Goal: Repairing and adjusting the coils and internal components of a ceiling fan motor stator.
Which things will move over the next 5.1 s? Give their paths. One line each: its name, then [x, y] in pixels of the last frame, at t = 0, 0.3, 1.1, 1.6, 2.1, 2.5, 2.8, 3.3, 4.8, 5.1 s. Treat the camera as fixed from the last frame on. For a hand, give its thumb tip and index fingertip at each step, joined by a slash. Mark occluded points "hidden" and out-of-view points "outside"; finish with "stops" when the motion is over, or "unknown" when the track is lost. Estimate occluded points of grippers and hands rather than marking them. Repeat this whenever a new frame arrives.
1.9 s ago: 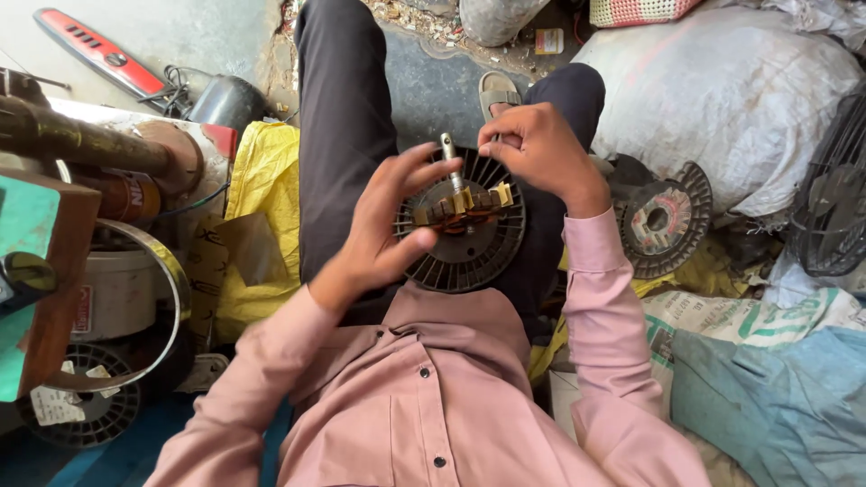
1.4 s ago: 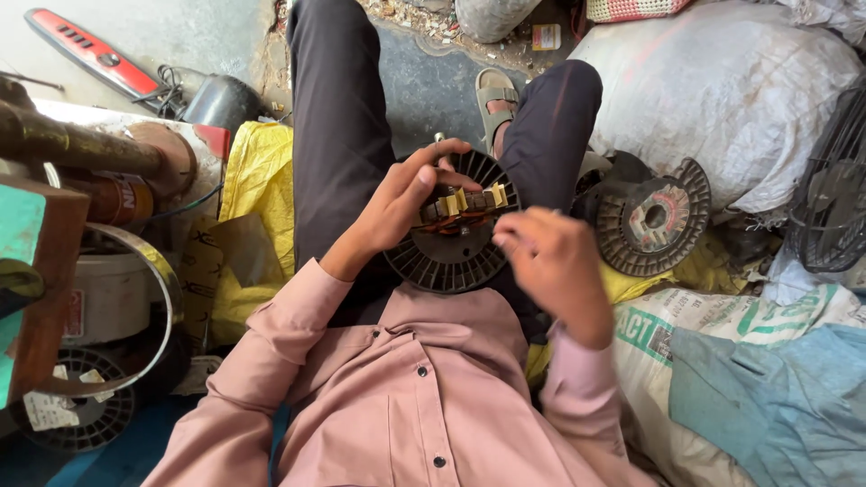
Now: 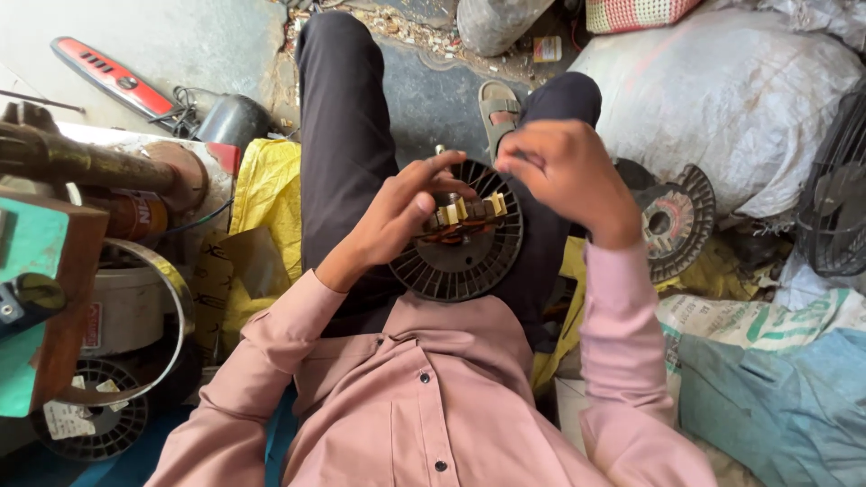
thin copper wire: [497, 168] [497, 240] [463, 167] [486, 159] [492, 246] [477, 255] [464, 181] [481, 168] [474, 159] [502, 156]
left hand: [434, 200]/[459, 150] [437, 159]/[459, 134] [445, 292]/[447, 293] [444, 212]/[456, 158] [440, 166]/[468, 156] [444, 309]/[455, 301] [449, 294]/[452, 288] [446, 223]/[456, 166] [442, 281]/[443, 271] [450, 204]/[476, 170]
right hand: [491, 166]/[503, 158] [497, 235]/[507, 229] [463, 168]/[464, 159] [489, 155]/[491, 148] [492, 245]/[498, 239] [479, 258]/[485, 255] [465, 184]/[469, 176] [483, 167]/[486, 157] [474, 157]/[478, 148] [506, 157]/[509, 151]

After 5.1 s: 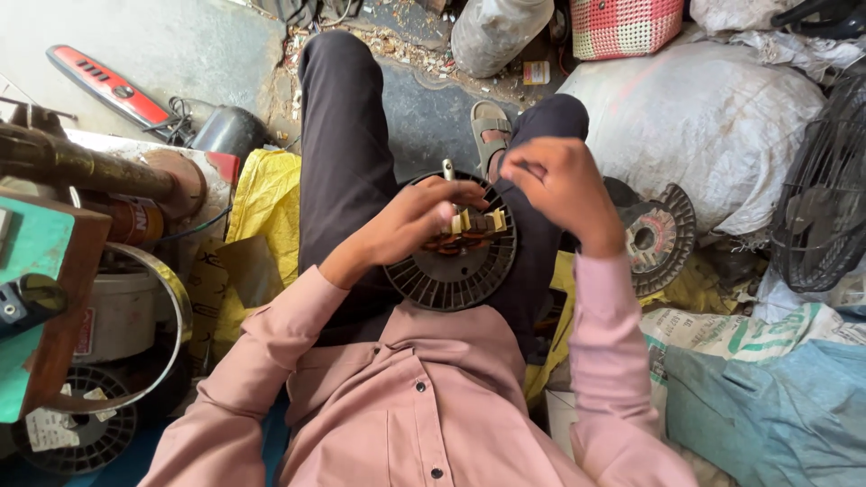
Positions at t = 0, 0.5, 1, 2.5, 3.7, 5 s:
thin copper wire: [501, 172] [473, 269] [471, 242] [486, 267] [526, 186] [467, 178]
left hand: [453, 215]/[477, 184] [441, 179]/[460, 179] [444, 319]/[449, 307] [453, 327]/[458, 304] [468, 212]/[489, 170] [440, 297]/[446, 298]
right hand: [504, 173]/[507, 167] [475, 274]/[476, 267] [477, 233]/[483, 236] [490, 271]/[494, 273] [526, 181]/[536, 177] [468, 176]/[467, 169]

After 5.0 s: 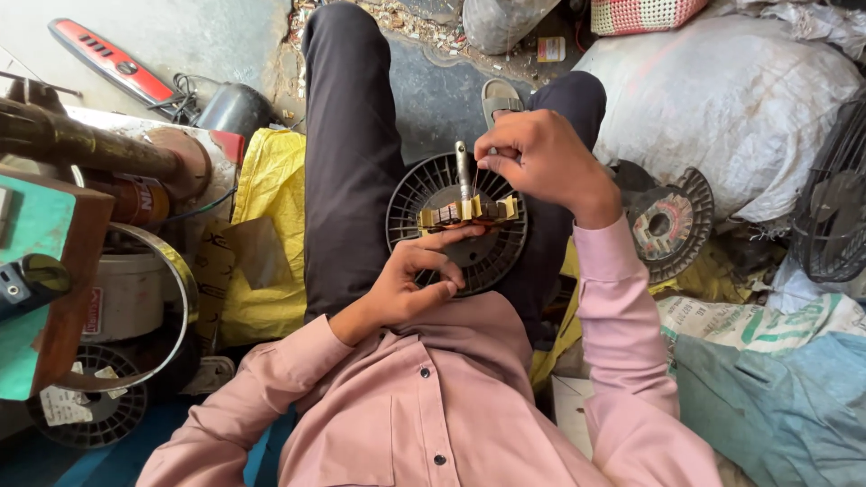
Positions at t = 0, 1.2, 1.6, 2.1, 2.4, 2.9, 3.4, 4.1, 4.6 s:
thin copper wire: [478, 165] [487, 245] [494, 266] [479, 169] [494, 181] [490, 155] [509, 246] [493, 191] [492, 145]
left hand: [449, 286]/[455, 287] [464, 214]/[480, 170] [459, 294]/[462, 284] [461, 293]/[460, 287] [463, 297]/[465, 289] [453, 247]/[456, 219] [468, 180]/[486, 158] [457, 293]/[462, 279] [451, 223]/[465, 160]
right hand: [479, 163]/[478, 156] [489, 248]/[496, 242] [497, 274]/[499, 266] [478, 169]/[490, 156] [490, 178]/[506, 168] [489, 153]/[501, 141] [508, 242]/[516, 238] [489, 185]/[502, 185] [491, 146]/[498, 138]

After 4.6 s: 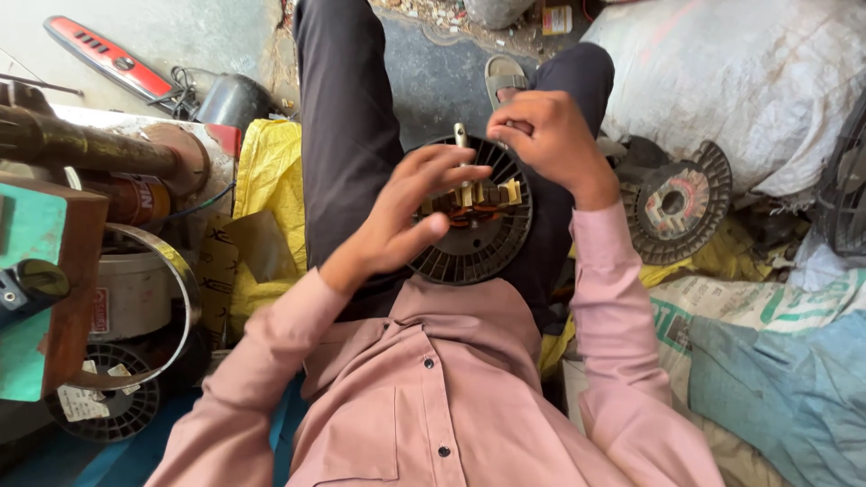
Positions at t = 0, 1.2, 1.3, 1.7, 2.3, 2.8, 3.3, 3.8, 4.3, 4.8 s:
thin copper wire: [489, 134] [468, 173] [470, 162] [478, 147] [523, 220] [508, 238] [478, 260] [475, 163] [523, 182] [490, 259]
fan motor stator with steel shaft: [472, 199] [460, 205] [463, 201] [470, 201] [477, 197] [468, 204] [453, 203] [465, 206] [472, 217] [483, 212]
left hand: [444, 220]/[457, 152] [452, 296]/[455, 278] [453, 295]/[458, 276] [446, 219]/[456, 162] [458, 159]/[483, 139] [453, 163]/[472, 148] [447, 301]/[434, 293] [458, 287]/[454, 280] [456, 211]/[484, 164] [436, 193]/[462, 174]
right hand: [488, 134]/[494, 126] [466, 169]/[473, 167] [469, 161]/[473, 153] [477, 144]/[481, 135] [528, 216]/[530, 212] [510, 236]/[514, 231] [478, 266]/[483, 259] [475, 160]/[475, 151] [521, 182]/[529, 174] [487, 266]/[491, 255]

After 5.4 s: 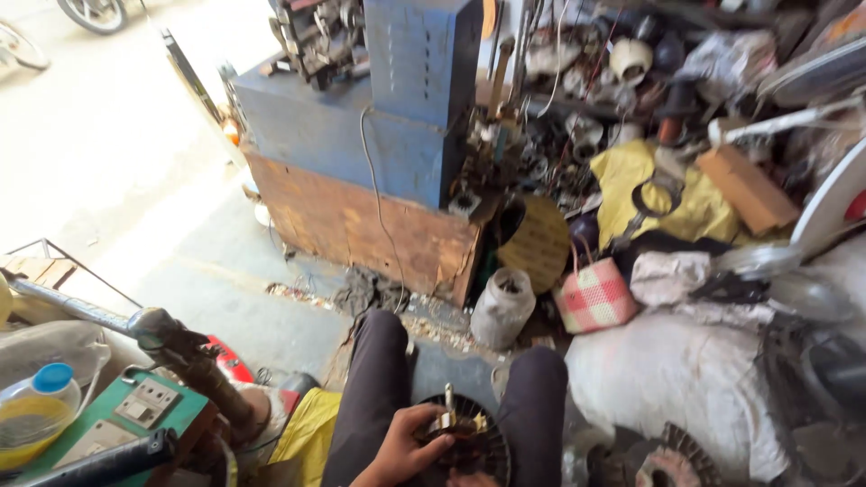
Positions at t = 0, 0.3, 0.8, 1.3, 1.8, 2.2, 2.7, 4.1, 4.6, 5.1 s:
fan motor stator with steel shaft: [456, 425] [453, 401] [444, 413] [444, 407] [438, 406] [439, 403] [434, 404] [432, 402] [426, 396] [425, 384]
left hand: [447, 440]/[444, 415] [449, 413]/[444, 386] [452, 413]/[445, 381] [451, 414]/[446, 387] [447, 415]/[443, 388] [447, 417]/[439, 390] [443, 418]/[434, 388] [441, 420]/[435, 381] [433, 421]/[422, 392] [432, 463]/[450, 434]
right hand: [452, 441]/[453, 440] [448, 452]/[448, 442] [447, 455]/[446, 441] [446, 461]/[444, 444] [450, 456]/[449, 440] [456, 456]/[456, 442] [463, 461]/[465, 447] unknown

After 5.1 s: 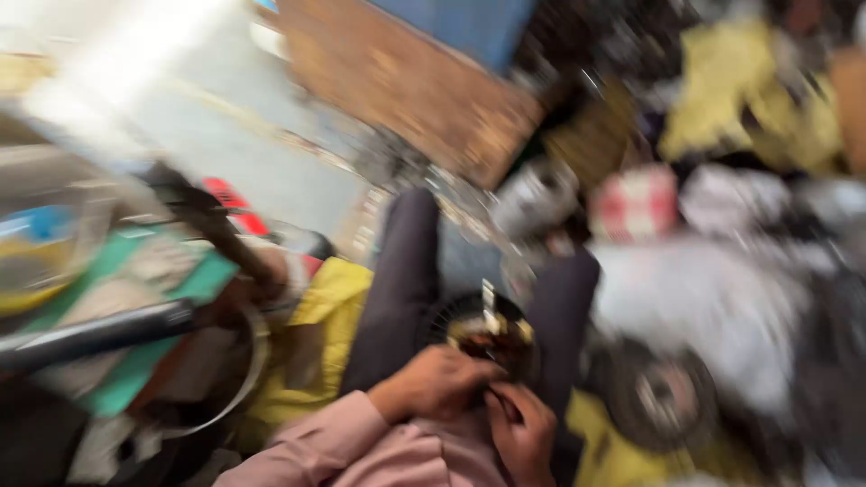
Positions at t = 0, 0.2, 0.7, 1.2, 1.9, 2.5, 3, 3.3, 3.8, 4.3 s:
thin copper wire: hidden [499, 386] [512, 293] [515, 289] [499, 364] [513, 296] [525, 279] [551, 303] [497, 373] [505, 294]
fan motor stator with steel shaft: [490, 334] [490, 334] [495, 319] [500, 327] [500, 327] [494, 328] [505, 317] [499, 317] stops
left hand: [475, 400]/[498, 376] [469, 395]/[483, 377] [485, 380]/[483, 371] [483, 334]/[484, 307] [480, 327]/[478, 308] [478, 392]/[478, 383] [492, 328]/[500, 291] [489, 306]/[496, 272] [474, 383]/[477, 372] [483, 378]/[483, 377]
right hand: [493, 395]/[497, 389] [500, 392]/[502, 390] [513, 294]/[518, 287] [518, 288]/[521, 285] [493, 380]/[500, 363] [516, 302]/[521, 298] [528, 280]/[529, 276] [551, 300]/[556, 303] [500, 378]/[504, 372] [508, 295]/[507, 286]

